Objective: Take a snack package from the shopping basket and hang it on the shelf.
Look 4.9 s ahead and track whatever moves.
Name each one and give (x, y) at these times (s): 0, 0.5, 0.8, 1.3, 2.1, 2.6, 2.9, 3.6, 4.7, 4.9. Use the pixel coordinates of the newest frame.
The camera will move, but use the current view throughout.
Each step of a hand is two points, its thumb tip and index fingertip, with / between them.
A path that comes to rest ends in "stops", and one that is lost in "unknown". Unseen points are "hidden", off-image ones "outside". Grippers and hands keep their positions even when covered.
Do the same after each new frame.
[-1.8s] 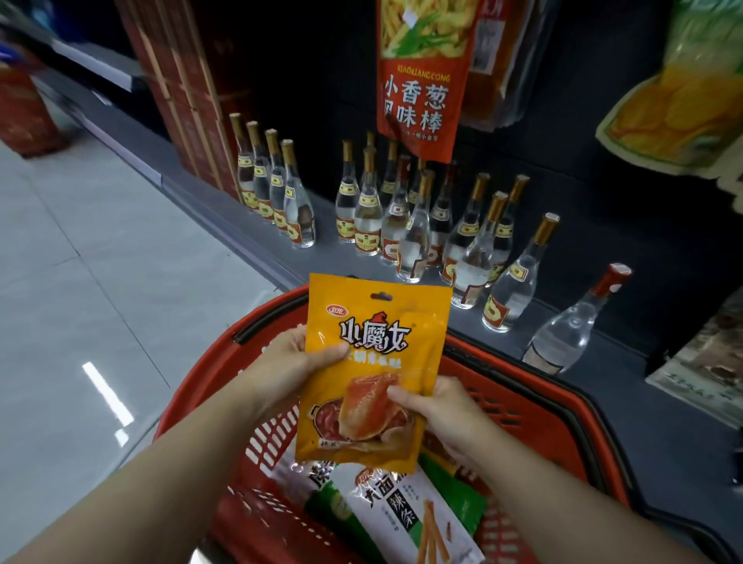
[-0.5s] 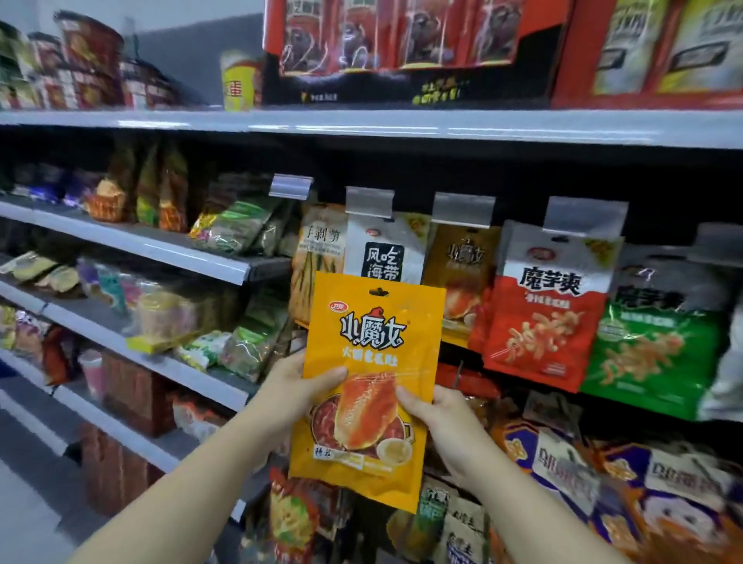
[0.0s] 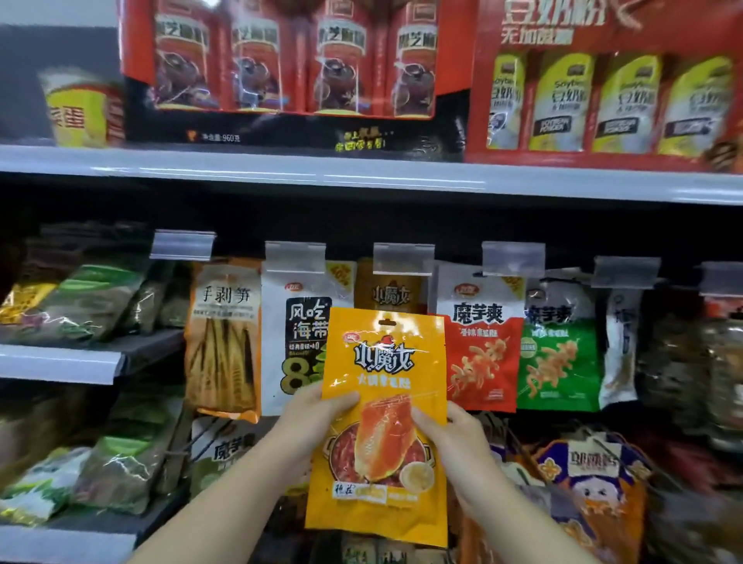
yellow snack packet: (381, 424) (398, 351) (402, 356) (398, 354) (390, 339) (385, 336) stops
left hand: (360, 391)/(365, 389) (376, 319)/(385, 326) (379, 323)/(389, 326) (375, 322)/(384, 326) (370, 318)/(375, 324) (357, 350)/(351, 339) (327, 391)/(316, 375) outside outside outside
right hand: (408, 403)/(402, 406) (427, 334)/(420, 335) (429, 338)/(422, 342) (427, 334)/(419, 340) (416, 328)/(415, 340) (425, 364)/(439, 355) (425, 398)/(433, 385) outside outside outside

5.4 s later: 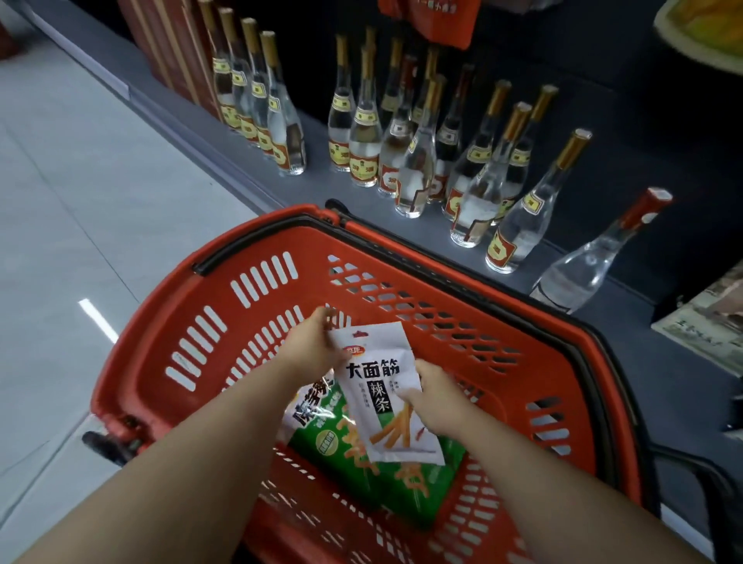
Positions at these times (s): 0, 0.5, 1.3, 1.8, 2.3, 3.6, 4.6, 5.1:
left hand: (346, 354)/(336, 319) (376, 208)/(388, 187) unknown
right hand: (396, 387)/(401, 372) (484, 192)/(478, 154) unknown

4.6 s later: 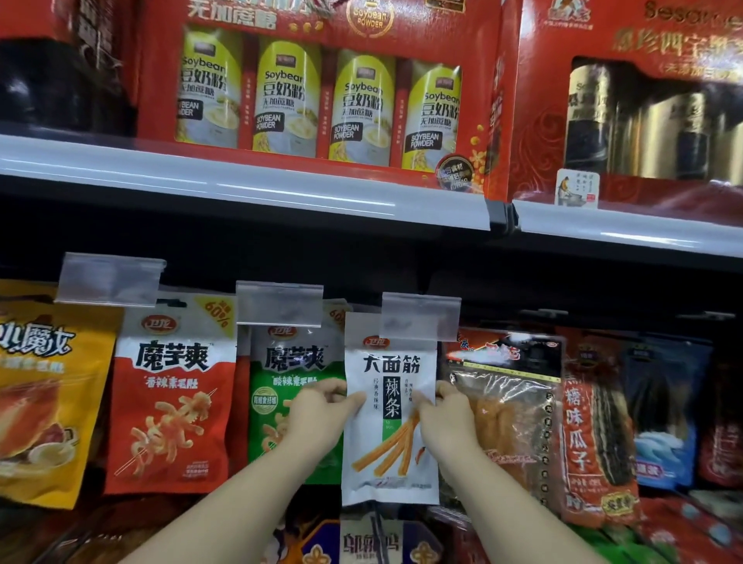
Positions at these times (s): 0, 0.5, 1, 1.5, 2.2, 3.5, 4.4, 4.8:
white spicy strip packet: (391, 407) (385, 398) (385, 398) (398, 393) stops
left hand: (364, 391)/(356, 404) (358, 386)/(346, 408) (311, 429)/(314, 414) outside unknown
right hand: (421, 390)/(416, 386) (414, 405)/(424, 380) (397, 460)/(398, 390) (196, 525)/(208, 481) outside unknown

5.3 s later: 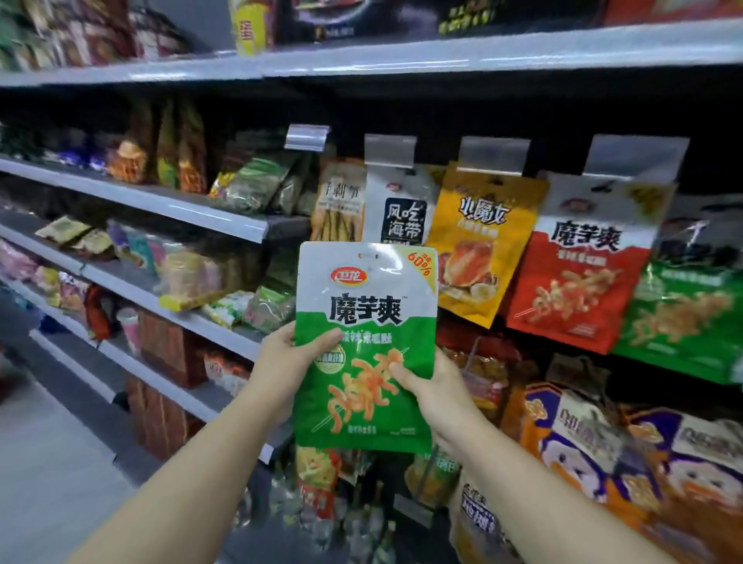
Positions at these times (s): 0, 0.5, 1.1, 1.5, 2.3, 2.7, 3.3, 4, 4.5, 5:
green and white snack packet: (366, 347) (368, 300) (580, 330) outside outside (730, 301) (712, 293) (707, 288) (707, 288) hidden
left hand: (341, 334)/(338, 329) (350, 312)/(355, 303) (544, 332)/(546, 324) (707, 324)/(703, 314) (696, 320)/(687, 312) (675, 305)/(673, 301) (666, 295)/(656, 289) (611, 314)/(596, 310) (459, 356)/(442, 343) (284, 503)/(275, 493)
right hand: (389, 362)/(395, 347) (396, 320)/(410, 302) (645, 325)/(637, 333) outside outside outside outside outside (554, 365)/(556, 346) (390, 503)/(397, 486)

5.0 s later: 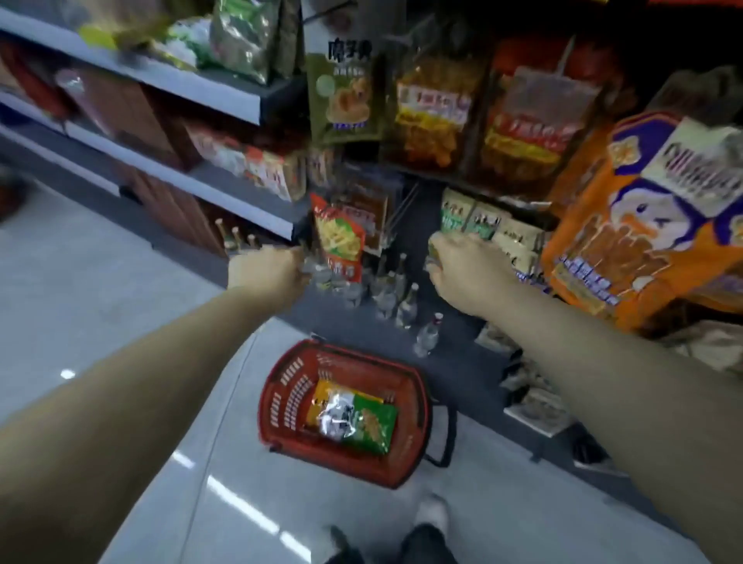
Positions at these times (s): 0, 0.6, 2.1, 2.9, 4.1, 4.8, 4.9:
green and white snack packet: (355, 420) (355, 420) (339, 389) (364, 306) outside outside outside
left hand: (309, 263)/(298, 255) (326, 405)/(324, 399) (339, 401)/(335, 395) (347, 303)/(342, 290) outside outside outside
right hand: (430, 257)/(436, 243) (374, 395)/(372, 385) (351, 394)/(351, 378) (381, 310)/(383, 303) outside outside outside

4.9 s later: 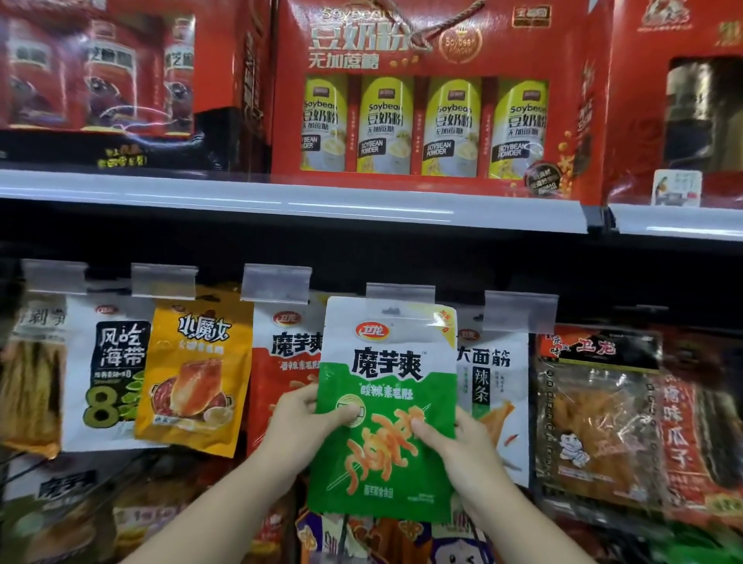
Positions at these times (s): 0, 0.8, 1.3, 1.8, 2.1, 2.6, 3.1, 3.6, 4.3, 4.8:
green and white snack packet: (385, 409) (392, 389) (391, 385) (387, 380) (387, 380) hidden hidden hidden hidden hidden
left hand: (358, 410)/(354, 399) (371, 396)/(366, 388) (359, 394)/(341, 371) (304, 408)/(291, 394) (121, 528)/(112, 498) outside outside outside outside outside
right hand: (410, 420)/(411, 409) (404, 396)/(416, 385) (419, 403)/(447, 369) (363, 419)/(362, 383) (210, 513)/(210, 459) outside outside outside outside outside

